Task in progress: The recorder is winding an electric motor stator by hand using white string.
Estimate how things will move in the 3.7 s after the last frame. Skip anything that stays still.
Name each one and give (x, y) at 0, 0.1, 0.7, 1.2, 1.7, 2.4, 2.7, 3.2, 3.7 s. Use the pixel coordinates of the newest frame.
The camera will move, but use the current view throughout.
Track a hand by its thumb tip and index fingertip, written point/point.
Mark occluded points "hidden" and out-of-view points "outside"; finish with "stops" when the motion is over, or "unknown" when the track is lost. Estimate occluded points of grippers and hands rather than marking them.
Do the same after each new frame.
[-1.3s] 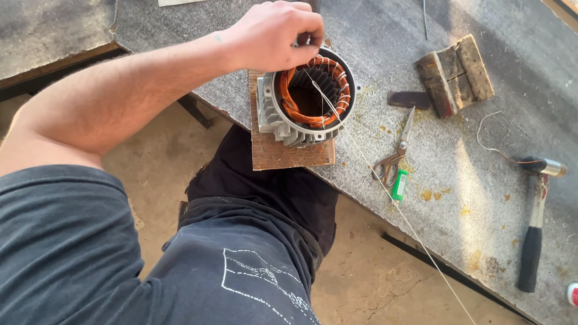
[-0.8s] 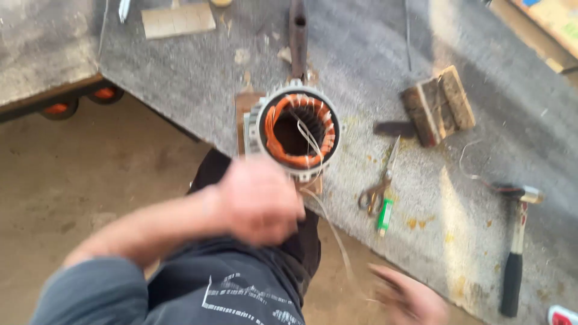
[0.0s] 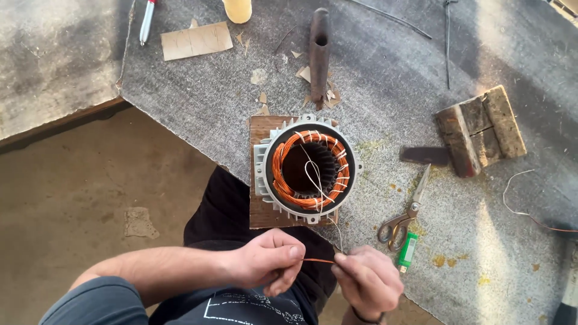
white string: (325, 206) (323, 201) (304, 180) (301, 163) (301, 163) (312, 176) (297, 124) (298, 121) (280, 168)
copper wire lacing needle: (318, 261) (317, 258) (284, 232) (302, 136) (300, 136) (294, 141) (292, 143) (288, 147) (332, 285)
left hand: (299, 251)/(288, 279) (295, 252)/(291, 277) (245, 227)/(261, 242) (251, 232)/(267, 230) (245, 223)/(256, 221) (279, 122)/(271, 109) (279, 124)/(271, 116) (277, 119)/(277, 110) (274, 133)/(269, 128)
right hand: (329, 258)/(339, 252) (330, 251)/(339, 250) (311, 237)/(322, 236) (312, 148)/(323, 150) (314, 149)/(321, 143) (290, 110)/(298, 112) (290, 159)/(294, 154) (309, 167)/(302, 158) outside

